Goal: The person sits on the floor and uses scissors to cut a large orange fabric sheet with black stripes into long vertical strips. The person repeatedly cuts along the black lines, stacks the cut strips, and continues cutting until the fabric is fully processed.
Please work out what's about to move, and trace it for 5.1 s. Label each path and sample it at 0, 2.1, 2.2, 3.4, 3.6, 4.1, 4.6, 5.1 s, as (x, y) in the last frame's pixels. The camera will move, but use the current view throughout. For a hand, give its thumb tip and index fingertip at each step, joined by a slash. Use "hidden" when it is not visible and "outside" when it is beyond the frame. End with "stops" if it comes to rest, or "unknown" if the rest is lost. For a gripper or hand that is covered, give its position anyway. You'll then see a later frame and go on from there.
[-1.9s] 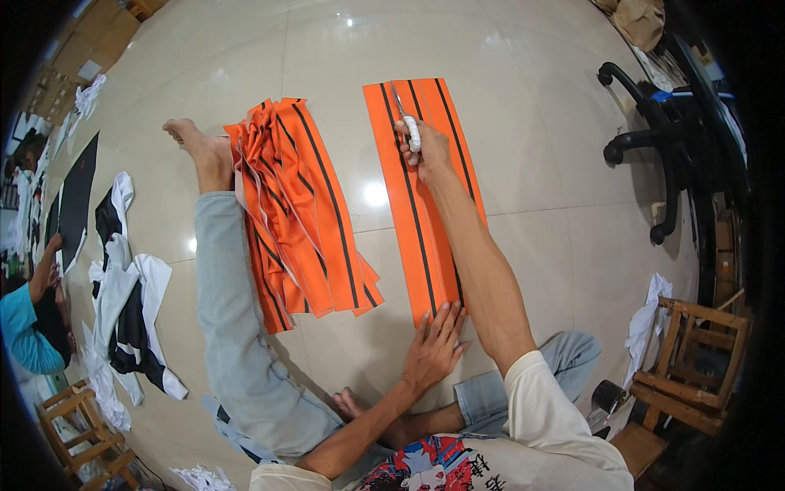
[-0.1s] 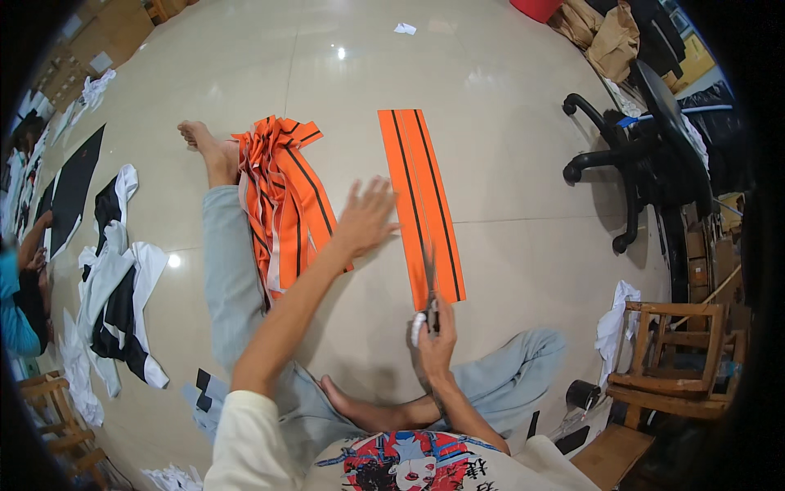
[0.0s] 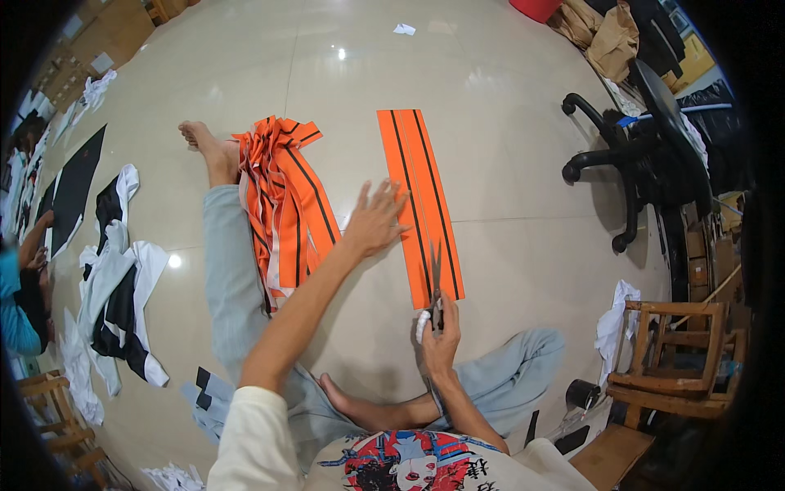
scissors with white-wrapped handles: (435, 295) (408, 362) (409, 366) (408, 346) (409, 341) (407, 343) (406, 344) (407, 328)
orange fabric panel with two black stripes: (422, 204) (422, 204) (422, 204) (385, 207) stops
left hand: (405, 224)/(402, 189) (356, 327)/(352, 332) (364, 329)/(362, 331) (371, 293)/(381, 298) (391, 298)/(390, 306) stops
right hand: (425, 319)/(436, 292) (409, 383)/(410, 359) (409, 377)/(410, 354) (410, 359)/(410, 336) (410, 357)/(411, 333) (405, 356)/(409, 332) (404, 357)/(408, 333) (405, 344)/(407, 321)

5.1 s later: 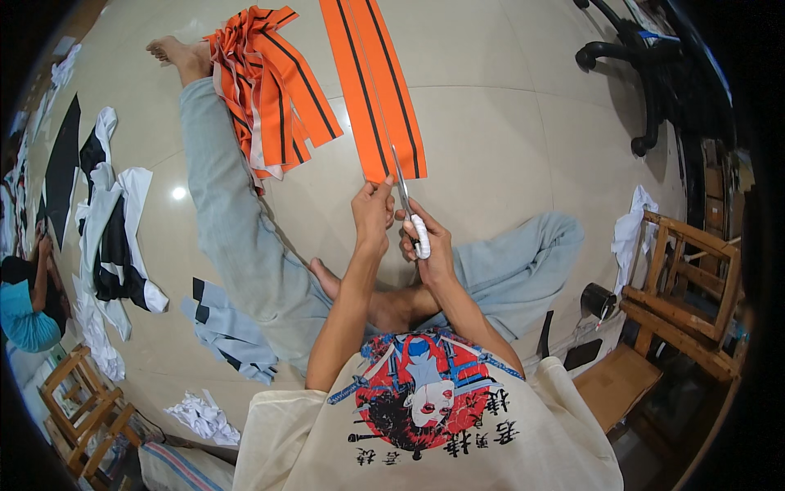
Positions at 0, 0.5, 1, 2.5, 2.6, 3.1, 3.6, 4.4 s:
scissors with white-wrapped handles: (408, 207) (406, 206) (402, 188) (396, 156) (395, 156) (393, 133) (391, 118) (385, 105)
right hand: (406, 224)/(408, 201) (402, 221)/(406, 196) (399, 202)/(403, 180) (390, 166)/(394, 149) (390, 167)/(394, 150) (387, 145)/(391, 131) (385, 129)/(388, 116) (378, 113)/(383, 102)

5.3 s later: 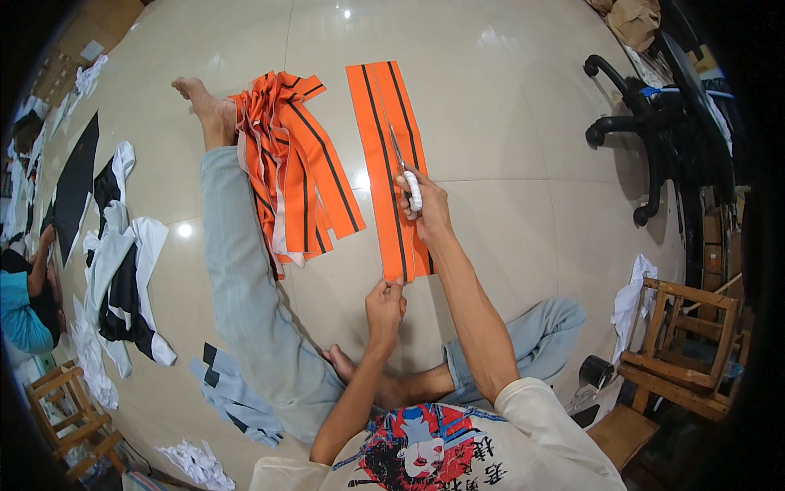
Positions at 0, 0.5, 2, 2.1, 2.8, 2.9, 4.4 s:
scissors with white-wrapped handles: (405, 168) (403, 156) (397, 133) (397, 133) (390, 112) (390, 109) (385, 90)
left hand: (401, 275)/(404, 288) (401, 276)/(404, 289) (438, 292)/(418, 258) stops
right hand: (398, 179)/(403, 166) (400, 167)/(401, 158) (391, 142)/(394, 131) (391, 142)/(394, 131) (384, 121)/(389, 112) (383, 119)/(389, 110) (378, 95)/(382, 90)

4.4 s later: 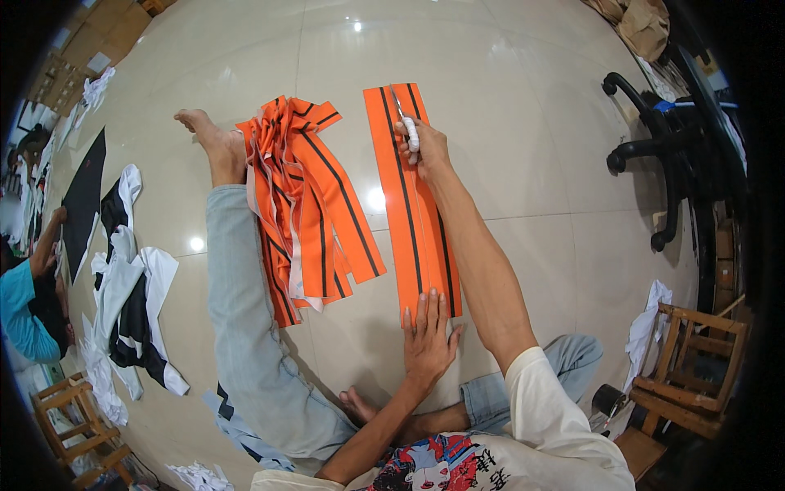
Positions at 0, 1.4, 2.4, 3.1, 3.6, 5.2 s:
scissors with white-wrapped handles: (405, 120) (539, 268) (544, 278) stops
orange fabric panel with two black stripes: (415, 200) (415, 200) (415, 200) (419, 200) (433, 208) hidden
bunch of orange striped fabric strips: (300, 205) (300, 205) (300, 205) (307, 206) (349, 229) (403, 292)
left hand: (458, 329)/(440, 298) (391, 385)/(392, 362) (330, 293)/(293, 265) (365, 211)/(290, 204) (393, 264)/(355, 228) (349, 310)/(370, 266)
right hand: (397, 125)/(401, 117) (537, 291)/(539, 280) (513, 299)/(518, 282) (434, 279)/(452, 246) (427, 311)/(444, 276) (446, 305)/(460, 255)

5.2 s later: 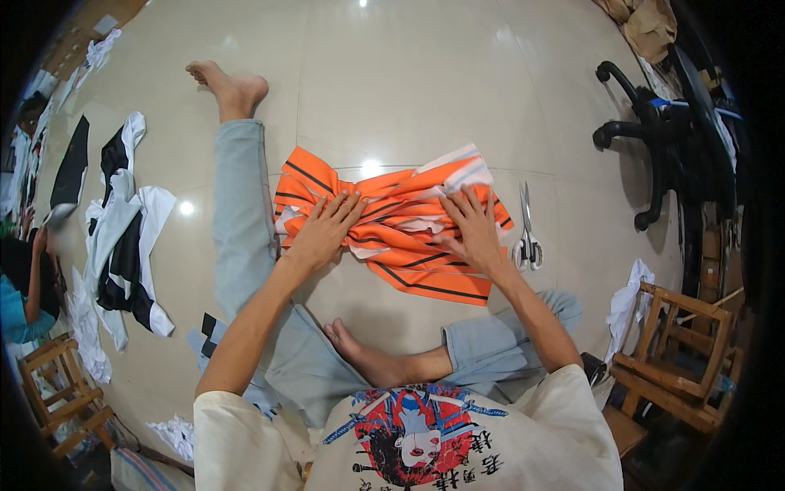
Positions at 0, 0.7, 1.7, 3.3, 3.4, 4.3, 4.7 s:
bunch of orange striped fabric strips: (392, 223) (413, 133) (410, 110) stops
orange strip with one black stripe: hidden hidden (427, 171) (430, 249) stops
orange strip with one black stripe: hidden hidden hidden (412, 165) (409, 170) (421, 182) (416, 180)
left hand: (340, 244)/(363, 199) (358, 158)/(369, 114) (352, 215)/(327, 183) (345, 217)/(321, 188) (338, 224)/(314, 196) (313, 239)/(294, 219) (306, 180)/(288, 178)
right hand: (432, 242)/(447, 196) (445, 173)/(461, 130) unknown

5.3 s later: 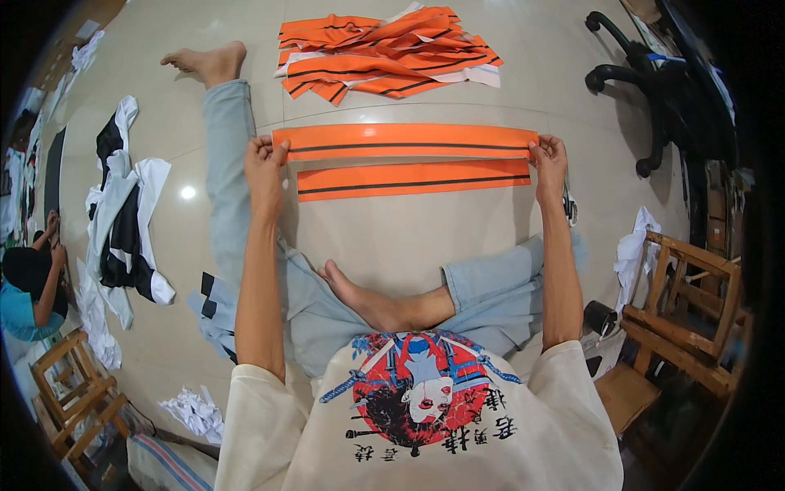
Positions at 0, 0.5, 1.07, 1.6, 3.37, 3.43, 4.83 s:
orange strip with one black stripe: (406, 141) (411, 175) (411, 180) (412, 181) stops
orange strip with one black stripe: hidden hidden hidden hidden (409, 111) (412, 116) (384, 137)
left hand: (287, 142)/(278, 139) (300, 185)/(293, 181) (296, 191)/(289, 184) (300, 188)/(289, 178) (370, 139)/(364, 107) (375, 132)/(375, 101) (305, 181)/(302, 180)
right hand: (531, 142)/(537, 137) (520, 173)/(525, 165) (524, 169)/(533, 158) (530, 170)/(537, 159) (431, 157)/(444, 130) (435, 160)/(447, 134) (488, 113)/(504, 110)

